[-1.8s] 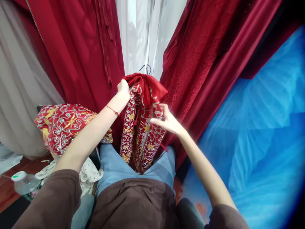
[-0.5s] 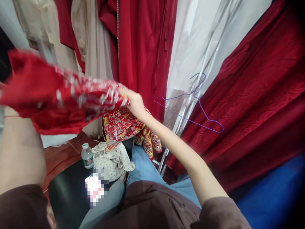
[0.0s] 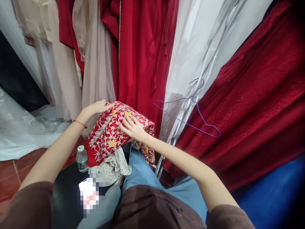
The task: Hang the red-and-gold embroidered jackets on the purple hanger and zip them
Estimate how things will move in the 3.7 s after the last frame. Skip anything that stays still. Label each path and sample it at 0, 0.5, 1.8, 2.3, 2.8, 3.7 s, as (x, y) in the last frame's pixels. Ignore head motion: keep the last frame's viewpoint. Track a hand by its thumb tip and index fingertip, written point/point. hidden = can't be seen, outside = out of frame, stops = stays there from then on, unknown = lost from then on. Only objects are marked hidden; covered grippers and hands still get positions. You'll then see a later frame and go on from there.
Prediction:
red-and-gold embroidered garment: (114, 130) (119, 132) (112, 132) (143, 109) (147, 125) (156, 136)
left hand: (116, 105)/(108, 105) (126, 106)/(127, 108) (101, 116)/(100, 121) (123, 75)/(130, 76) unknown
right hand: (126, 129)/(119, 124) (129, 126)/(126, 115) (117, 120)/(113, 116) (164, 107)/(164, 100) (151, 141)/(148, 135) (167, 134)/(177, 128)

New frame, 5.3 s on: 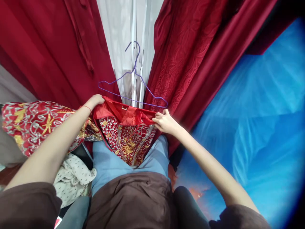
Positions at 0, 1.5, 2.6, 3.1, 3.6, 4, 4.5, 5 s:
left hand: (104, 99)/(104, 99) (118, 107)/(116, 106) unknown
right hand: (154, 123)/(154, 124) (157, 94)/(152, 94) (147, 91)/(146, 91) (147, 92)/(143, 90) (150, 90)/(146, 89) (151, 91)/(152, 85) (147, 93)/(155, 81) (130, 103)/(129, 95)

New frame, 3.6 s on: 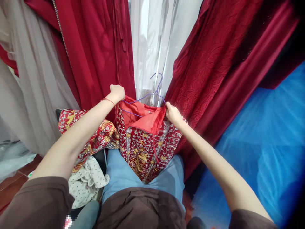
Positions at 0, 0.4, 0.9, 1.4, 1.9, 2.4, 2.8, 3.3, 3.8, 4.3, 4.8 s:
red-and-gold embroidered garment: (144, 139) (149, 140) (147, 140) (149, 140) (149, 139) (149, 140) (147, 141) (148, 140) (151, 138) stops
left hand: (129, 96)/(125, 93) (143, 95)/(138, 98) (131, 105)/(133, 105) (139, 108)/(136, 106) (138, 103)/(136, 105) (140, 105)/(138, 105) (144, 107)/(140, 107) (146, 105)/(140, 108) (142, 103)/(138, 108) (143, 103)/(138, 108) (139, 103)/(135, 105)
right hand: (168, 109)/(164, 107) (168, 109)/(169, 104) (164, 111)/(173, 101) (149, 118)/(149, 111) (143, 111)/(141, 106) (142, 105)/(141, 104) unknown

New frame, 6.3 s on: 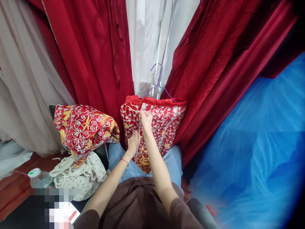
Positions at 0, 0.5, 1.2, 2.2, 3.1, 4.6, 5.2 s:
left hand: (139, 133)/(138, 134) (139, 127)/(137, 129) (140, 98)/(140, 96) (133, 130)/(133, 125) (140, 112)/(142, 113) unknown
right hand: (139, 111)/(140, 115) (140, 104)/(140, 107) (140, 107)/(139, 109) (141, 112)/(140, 114) (144, 127)/(140, 130) (143, 110)/(142, 114) (139, 112)/(137, 112)

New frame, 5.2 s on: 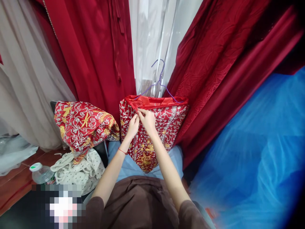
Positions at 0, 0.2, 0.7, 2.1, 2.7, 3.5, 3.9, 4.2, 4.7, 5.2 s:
left hand: (140, 115)/(142, 117) (140, 115)/(142, 118) (136, 113)/(136, 118) (139, 110)/(139, 115) (139, 110)/(139, 117) (133, 104)/(133, 107) (136, 101)/(135, 104) (138, 100)/(136, 105) (134, 100)/(132, 103) (131, 103)/(131, 105)
right hand: (138, 111)/(137, 111) (140, 112)/(138, 110) (137, 110)/(137, 114) (140, 108)/(139, 113) (140, 112)/(139, 111) (170, 110)/(169, 109) (136, 106)/(138, 106) (138, 106)/(138, 109) (147, 99)/(146, 103) (147, 112)/(146, 112)

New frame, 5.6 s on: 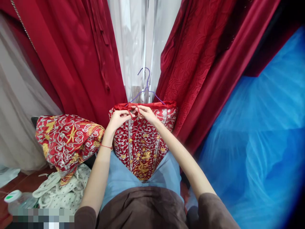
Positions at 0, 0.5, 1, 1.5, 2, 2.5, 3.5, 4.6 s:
left hand: (135, 114)/(133, 116) (136, 120)/(134, 119) (125, 111)/(126, 114) (118, 106)/(118, 108) (112, 106)/(110, 108) (119, 106)/(118, 108) (122, 115)/(121, 113) (116, 107)/(113, 111)
right hand: (136, 108)/(131, 109) (130, 117)/(128, 116) (130, 111)/(130, 111) (139, 108)/(138, 106) (143, 109)/(138, 106) (130, 109)/(133, 101) (129, 111)/(127, 107) (139, 107)/(138, 106)

